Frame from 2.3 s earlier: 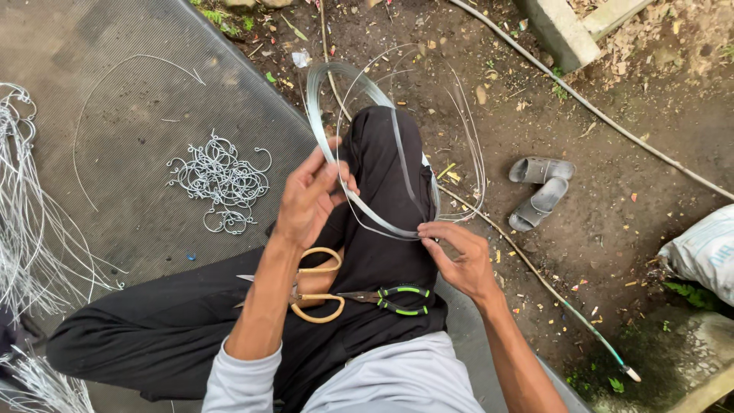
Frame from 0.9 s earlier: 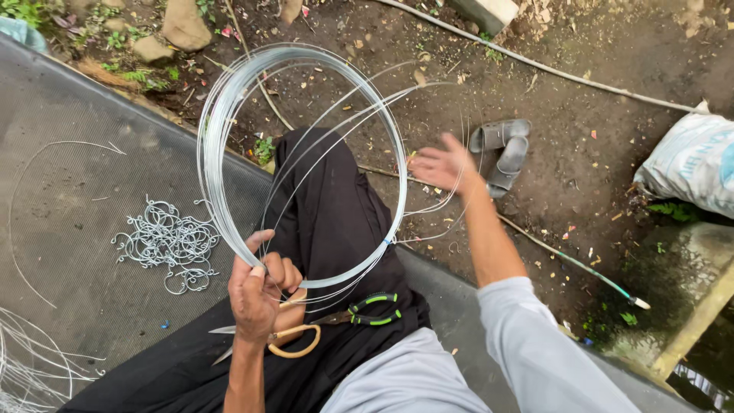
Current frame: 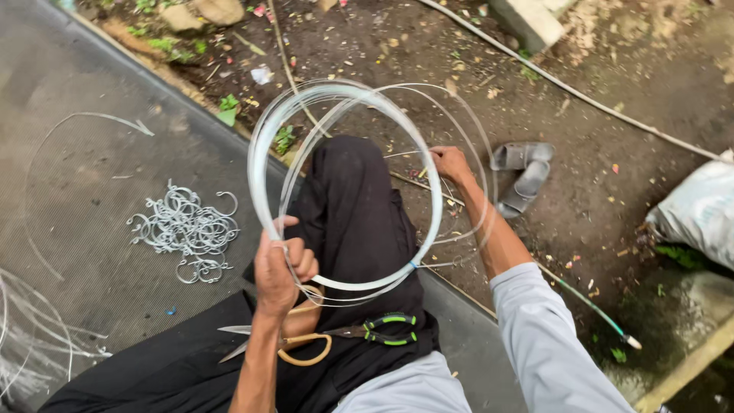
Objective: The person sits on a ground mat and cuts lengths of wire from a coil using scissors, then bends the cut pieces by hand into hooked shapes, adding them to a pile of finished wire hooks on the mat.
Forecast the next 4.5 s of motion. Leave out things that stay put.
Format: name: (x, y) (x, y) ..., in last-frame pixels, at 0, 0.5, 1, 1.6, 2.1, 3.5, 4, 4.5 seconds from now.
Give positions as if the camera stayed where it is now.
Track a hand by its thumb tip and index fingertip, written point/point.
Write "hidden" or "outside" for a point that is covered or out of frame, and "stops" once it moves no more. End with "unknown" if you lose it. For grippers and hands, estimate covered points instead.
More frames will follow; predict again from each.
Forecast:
coil of silver wire: (344, 186) (349, 203) (347, 213) (352, 216) (358, 229) stops
left hand: (285, 235)/(295, 217) (306, 265)/(316, 243) (308, 274)/(318, 254) (301, 183)/(314, 179) (353, 239)/(362, 211) (197, 246)/(176, 221) (175, 231)/(174, 222) (174, 229)/(174, 222)
right hand: (411, 145)/(412, 147) (331, 154)/(327, 153) (407, 72)/(400, 70) (614, 146)/(620, 149) (518, 267)/(504, 256) (323, 259)/(310, 243) (305, 264)/(296, 263) (286, 267)/(281, 273)

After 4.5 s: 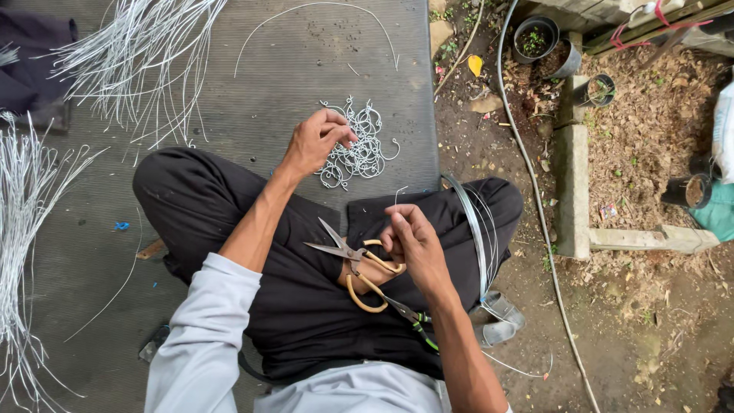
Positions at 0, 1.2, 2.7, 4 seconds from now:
left hand: (354, 120)/(355, 116) (364, 165)/(377, 147) (399, 218)/(409, 189) (476, 188)/(482, 175)
right hand: (398, 216)/(386, 217) (387, 218)/(384, 229) (398, 236)/(403, 208) (530, 163)/(517, 152)

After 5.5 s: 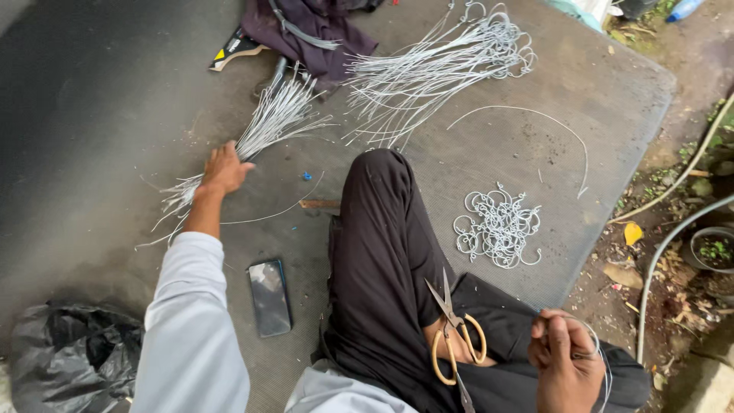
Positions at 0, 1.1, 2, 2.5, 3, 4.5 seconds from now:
curved metal wire hook: (589, 335) (473, 281) (562, 319) (545, 325) (557, 360) (623, 356)
bundle of cut folded wires: (247, 147) (354, 186) (290, 175) (280, 189) (291, 184) (304, 180)
single folded wire length: hidden (405, 219) (442, 264) (439, 275) (406, 287) hidden
left hand: (262, 161)/(234, 130) (297, 182)/(299, 167) (245, 153)/(243, 150) (239, 174)/(232, 166) (258, 180)/(249, 170) (299, 160)/(286, 128)
right hand: (561, 321)/(547, 314) (447, 264)/(448, 251) (522, 313)/(514, 309) (533, 315)/(529, 300) (519, 344)/(517, 340) (555, 349)/(551, 347)

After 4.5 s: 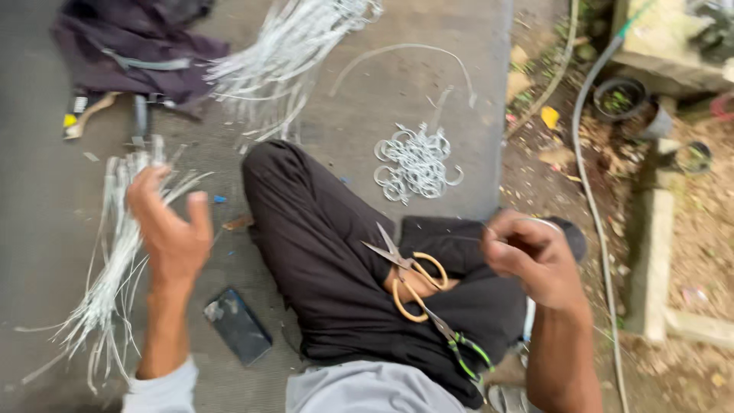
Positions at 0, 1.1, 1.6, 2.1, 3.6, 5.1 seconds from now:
curved metal wire hook: (548, 227) (494, 203) (489, 194) (561, 179) (460, 206) (587, 126)
single folded wire length: hidden (365, 287) (399, 298) (377, 281) (397, 100) (460, 226)
left hand: (196, 191)/(162, 167) (482, 197)/(473, 200) (468, 186)/(459, 203) (429, 159)/(454, 188) (439, 200)/(459, 203) (430, 247)/(441, 248)
right hand: (497, 249)/(494, 248) (474, 233)/(482, 208) (472, 231)/(477, 206) (538, 215)/(513, 217) (462, 236)/(446, 254) (532, 157)/(549, 166)

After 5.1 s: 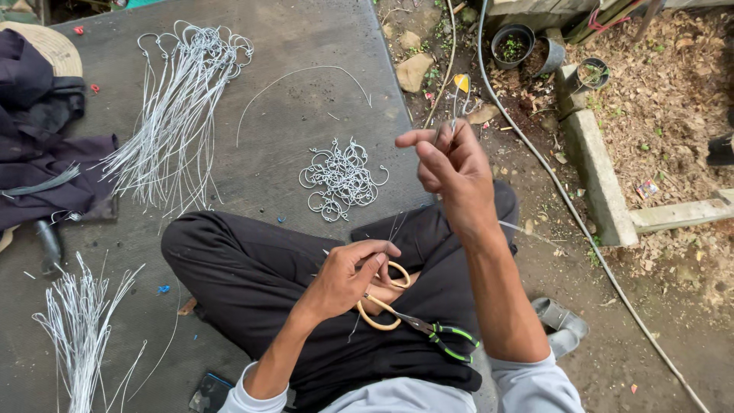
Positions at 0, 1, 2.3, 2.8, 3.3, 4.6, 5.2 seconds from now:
curved metal wire hook: (459, 101) (480, 45) (518, 85) (517, 59) (517, 40) (433, 189) (428, 193)
single folded wire length: (396, 229) hidden (435, 233) (445, 124) hidden (387, 244) hidden
left hand: (380, 258)/(393, 253) (327, 192)/(325, 179) (428, 117)/(425, 96) (413, 189)/(427, 206) (400, 213)/(410, 224) (387, 181)/(399, 198) (420, 237)/(410, 187)
right hand: (427, 145)/(445, 147) (472, 68)/(502, 90) (474, 82)/(530, 107) unknown

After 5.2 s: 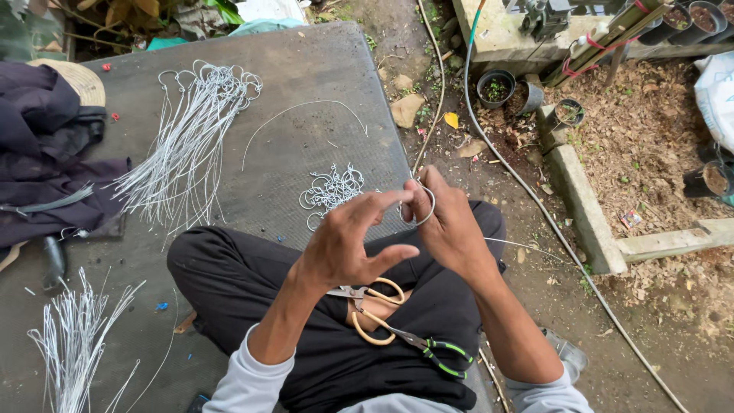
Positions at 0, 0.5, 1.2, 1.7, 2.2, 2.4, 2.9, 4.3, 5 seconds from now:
curved metal wire hook: (421, 206) (397, 195) (402, 210) (388, 231) (396, 217) (399, 220) (363, 236) (401, 212) (398, 216)
single folded wire length: hidden hidden hidden hidden hidden hidden (338, 313) (275, 174) (285, 173)
left hand: (414, 244)/(404, 198) (377, 202)/(377, 211) (396, 222)/(385, 222) (374, 227)/(342, 233) (369, 198)/(350, 224) (376, 194)/(359, 220) (300, 108)/(328, 121) (307, 180)/(325, 176) (322, 184)/(340, 181)
right hand: (409, 185)/(417, 197) (419, 205)/(404, 221) (423, 208)/(417, 205) (417, 235)/(395, 225) (429, 242)/(402, 249) (426, 248)/(415, 269) (385, 241)/(369, 256) (406, 236)/(395, 257) (408, 239)/(398, 265)

